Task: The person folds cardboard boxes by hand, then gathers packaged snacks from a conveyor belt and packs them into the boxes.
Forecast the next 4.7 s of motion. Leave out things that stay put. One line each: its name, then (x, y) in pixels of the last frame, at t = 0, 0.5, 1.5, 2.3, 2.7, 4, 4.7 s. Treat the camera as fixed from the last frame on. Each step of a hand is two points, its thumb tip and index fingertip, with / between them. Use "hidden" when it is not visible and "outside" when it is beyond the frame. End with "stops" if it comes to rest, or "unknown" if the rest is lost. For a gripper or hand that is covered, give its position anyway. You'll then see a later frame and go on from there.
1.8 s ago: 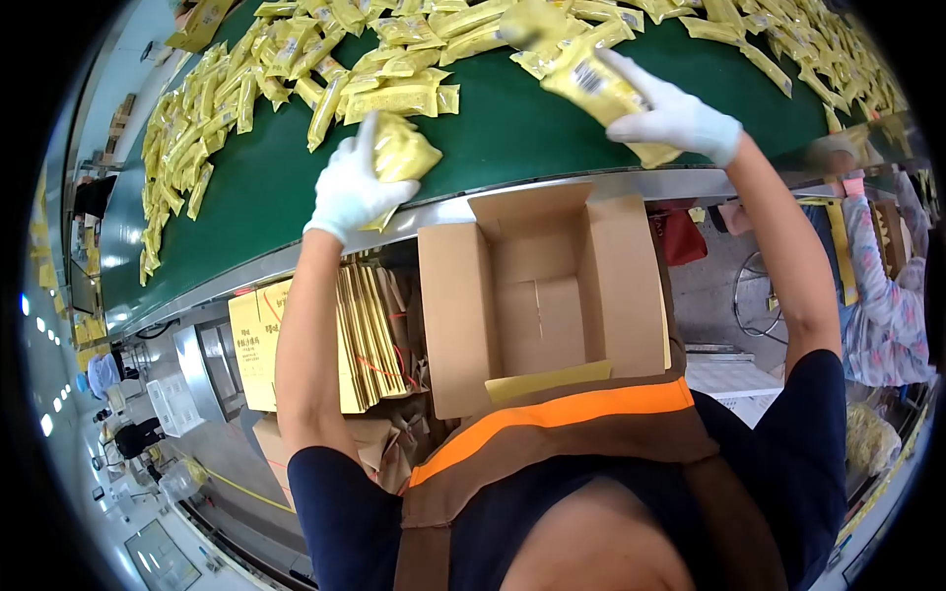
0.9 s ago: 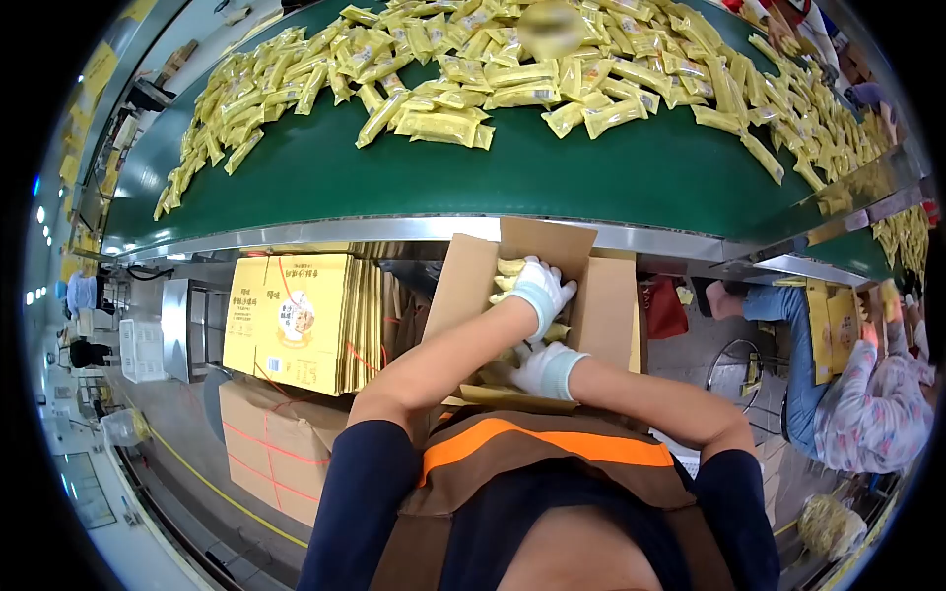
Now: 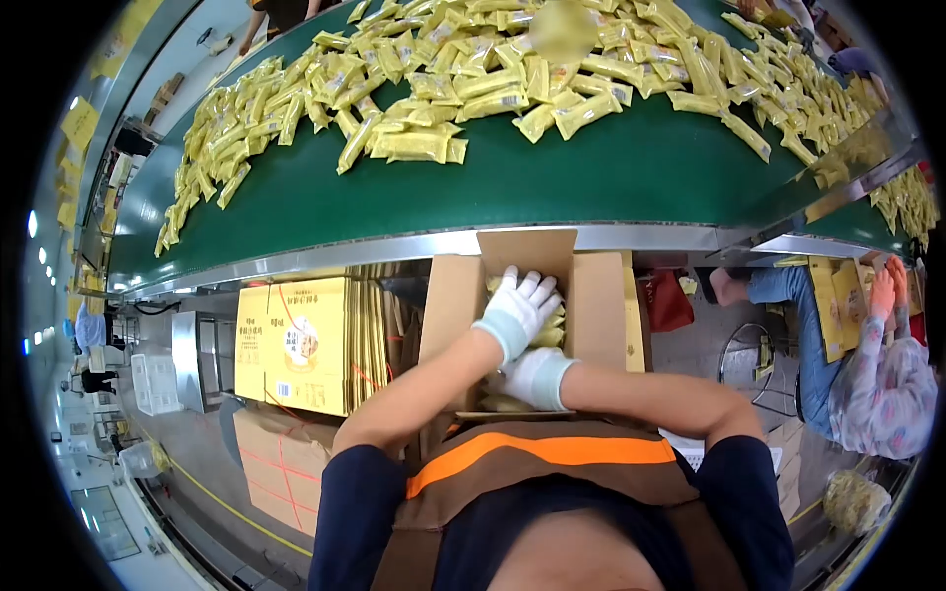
bunch of yellow snack packets: (514, 390) (530, 366) stops
bunch of yellow snack packets: hidden hidden (494, 171) (409, 179) (412, 180) (430, 201) (444, 217)
bunch of yellow snack packets: hidden hidden hidden (626, 129) (614, 178) (669, 189) (593, 184)
left hand: (538, 315)/(559, 289) (435, 166)/(424, 135) (512, 174)/(484, 125) (401, 188)/(401, 146) (412, 199)/(405, 159) (433, 232)/(422, 180) (442, 254)/(433, 177)
right hand: (493, 385)/(494, 377) (449, 98)/(461, 113) (562, 130)/(557, 110) (639, 149)/(637, 132) (620, 196)/(635, 165) (664, 210)/(686, 171) (605, 207)/(598, 156)

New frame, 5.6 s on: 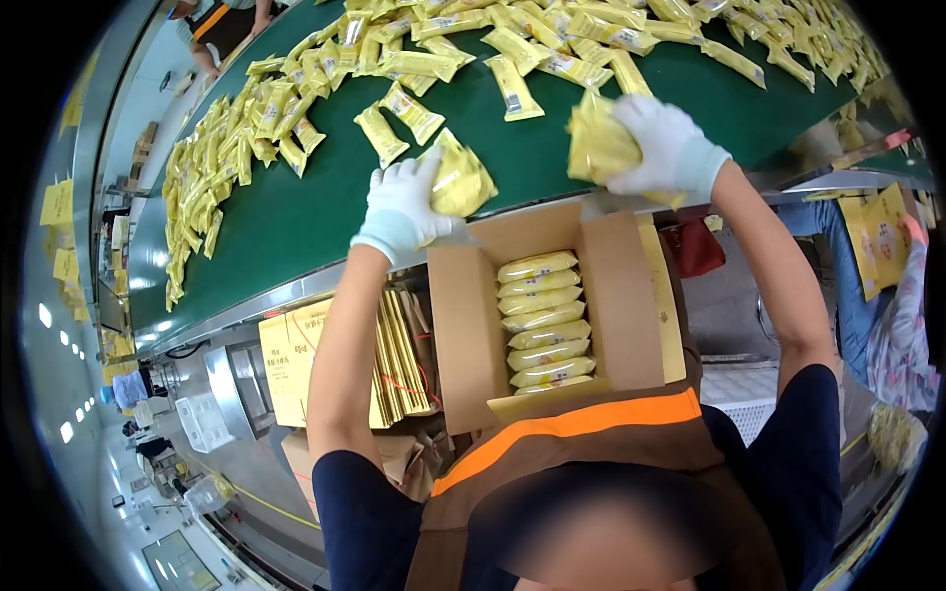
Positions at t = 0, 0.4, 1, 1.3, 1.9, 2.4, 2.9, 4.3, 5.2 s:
bunch of yellow snack packets: (458, 177) (459, 182) (377, 194) (523, 261) (556, 278) (554, 277) (554, 277) (554, 277) hidden
bunch of yellow snack packets: (606, 143) (575, 150) (528, 336) (526, 353) (564, 346) (564, 346) (564, 346) (564, 346) hidden
pair of yellow snack packets: hidden hidden (389, 129) (389, 129) (389, 129) (403, 117) (429, 121) (403, 171) (547, 285)
bunch of yellow snack packets: hidden hidden hidden hidden hidden (511, 108) (549, 107) (580, 220) (538, 354)
left hand: (454, 225)/(433, 150) (460, 234)/(433, 141) (309, 216)/(381, 156) (526, 323)/(521, 226) (555, 290)/(588, 262) (415, 130)/(392, 114) (415, 141)/(393, 99) (422, 199)/(387, 147) (443, 247)/(444, 223)
right hand: (614, 177)/(611, 112) (594, 183)/(570, 102) (561, 369)/(509, 315) (541, 358)/(508, 344) (577, 218)/(549, 188) (498, 124)/(468, 89) (577, 149)/(576, 111) (608, 247)/(558, 198) (616, 348)/(613, 343)

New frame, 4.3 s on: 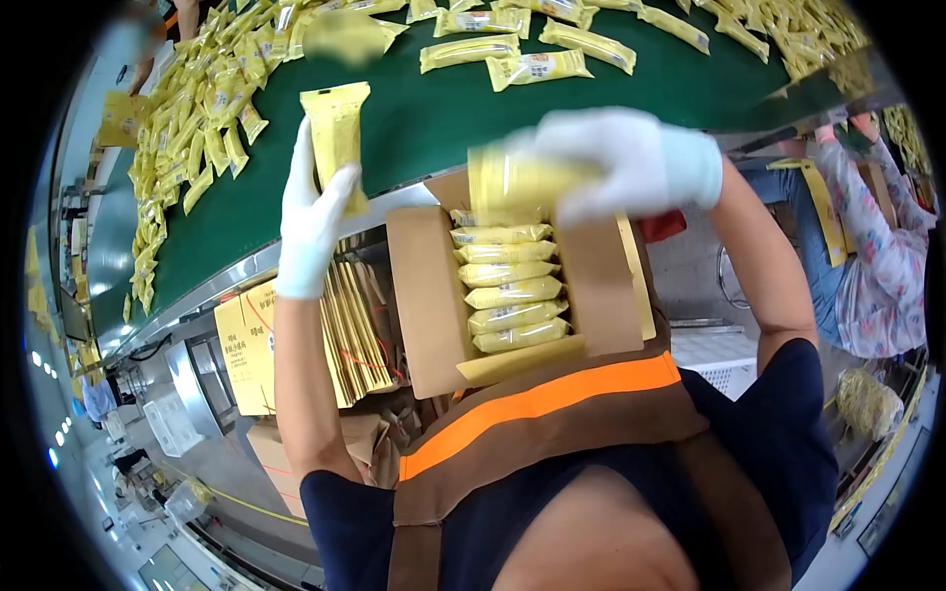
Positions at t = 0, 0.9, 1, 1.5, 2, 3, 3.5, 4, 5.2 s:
yellow cardboard box: (511, 281) (492, 277) (482, 227) hidden hidden hidden hidden hidden hidden
yellow cardboard box: hidden (569, 256) (569, 256) (569, 256) (558, 260) (521, 257) (527, 240) (563, 276) (555, 243)
pair of yellow snack packets: (337, 140) (493, 255) (513, 193) hidden hidden hidden hidden hidden hidden
bunch of yellow snack packets: (525, 182) (487, 328) (499, 292) hidden hidden hidden hidden hidden hidden
left hand: (355, 168)/(321, 116) (382, 219)/(383, 194) (390, 226)/(402, 207) (488, 271)/(471, 241) (467, 264)/(436, 238) (448, 324)/(445, 289) (479, 397)/(417, 244) (562, 311)/(540, 217) (537, 276)/(527, 223)
right hand: (556, 211)/(501, 159) (570, 319)/(566, 314) (615, 312)/(612, 311) unknown

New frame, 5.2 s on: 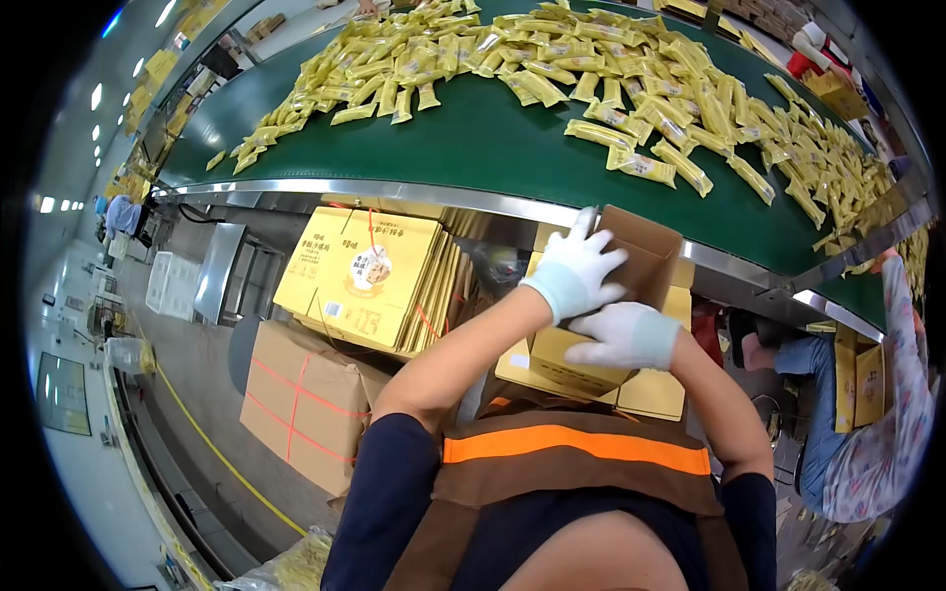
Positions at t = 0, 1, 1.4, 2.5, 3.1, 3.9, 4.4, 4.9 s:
yellow cardboard box: (606, 303) (635, 316) stops
bunch of yellow snack packets: hidden hidden (563, 151) (572, 170) (578, 169) (616, 168) (622, 179) (623, 190)
bunch of yellow snack packets: hidden hidden (654, 133) (685, 205) (710, 229) (705, 208) (740, 207) (719, 204)
left hand: (595, 286)/(605, 247) (559, 109)/(541, 87) (561, 140)/(567, 133) (556, 171)/(566, 146) (568, 169)/(570, 147) (607, 189)/(612, 150) (610, 203)/(626, 160) (613, 216)/(620, 159)
right hand: (584, 352)/(586, 335) (701, 83)/(711, 84) (668, 143)/(668, 119) (714, 206)/(719, 189) (730, 242)/(738, 219) (727, 204)/(731, 202) (745, 205)/(750, 195) (730, 223)/(736, 191)

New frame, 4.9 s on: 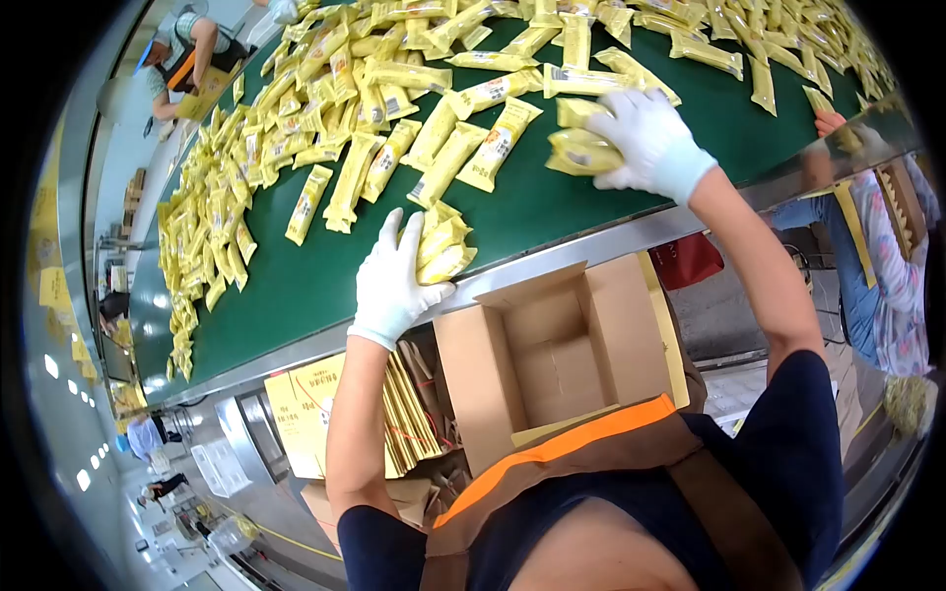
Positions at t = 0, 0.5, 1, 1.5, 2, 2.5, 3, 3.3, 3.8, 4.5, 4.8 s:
bunch of yellow snack packets: (442, 244) (474, 165) (446, 228) (446, 228) (536, 314) (591, 318) stops
bunch of yellow snack packets: (585, 148) (620, 151) (579, 133) (609, 155) (556, 397) (579, 402) (588, 400) (607, 375) stops
bunch of yellow snack packets: hidden hidden hidden hidden hidden hidden hidden hidden (412, 176) (531, 219) (431, 167)
bunch of yellow snack packets: hidden hidden hidden hidden hidden hidden hidden hidden (566, 111) (631, 113) (567, 173)
left hand: (447, 288)/(412, 215) (491, 197)/(460, 126) (456, 276)/(425, 200) (452, 280)/(408, 191) (516, 400)/(510, 263) (588, 353)/(611, 288) (590, 335)/(592, 319) (355, 190)/(319, 172) (434, 189)/(413, 159) (516, 245)/(506, 186) (458, 149)/(403, 120)
right hand: (606, 184)/(593, 130) (627, 176)/(633, 113) (592, 156)/(581, 97) (638, 194)/(608, 115) (561, 393)/(533, 367) (596, 418)/(557, 397) (597, 426)/(581, 411) (626, 33)/(636, 26) (548, 121)/(526, 88) (631, 147)/(642, 124) (596, 188)/(598, 161)

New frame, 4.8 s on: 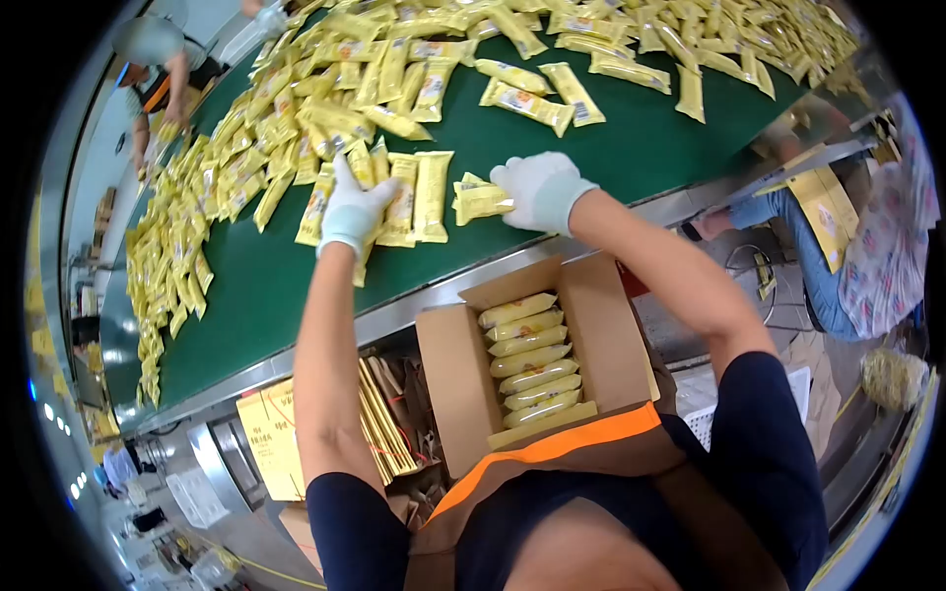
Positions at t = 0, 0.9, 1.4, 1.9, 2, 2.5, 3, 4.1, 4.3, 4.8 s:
bunch of yellow snack packets: (362, 199) (412, 248) (418, 264) (456, 173) (467, 178) (483, 193) (446, 201) (568, 315) (568, 319) (556, 312)
bunch of yellow snack packets: (485, 198) (533, 113) (548, 169) (548, 84) (521, 104) (577, 147) (544, 155) (553, 401) (560, 407) (572, 378)
yellow snack packet: (351, 230) (351, 230) (351, 230) (351, 230) (351, 230) (351, 230) (351, 230) (351, 230) (351, 230) (342, 212)
yellow snack packet: (526, 105) (526, 105) (526, 105) (526, 105) (526, 105) (526, 105) (526, 105) (526, 105) (526, 105) (466, 99)
left hand: (386, 182)/(338, 156) (412, 268)/(390, 224) (426, 297)/(395, 247) (480, 200)/(446, 173) (489, 208)/(457, 172) (490, 220)/(446, 154) (465, 236)/(417, 174) (556, 355)/(581, 274) (563, 339)/(588, 284) (390, 234)/(359, 198)
right hand: (512, 211)/(516, 184) (522, 135)/(538, 112) (561, 203)/(561, 144) (519, 71)/(536, 72) (502, 112)/(531, 93) (578, 179)/(585, 124) (560, 188)/(558, 131) (581, 428)/(536, 400) (593, 421)/(551, 403) (425, 85)/(436, 68)

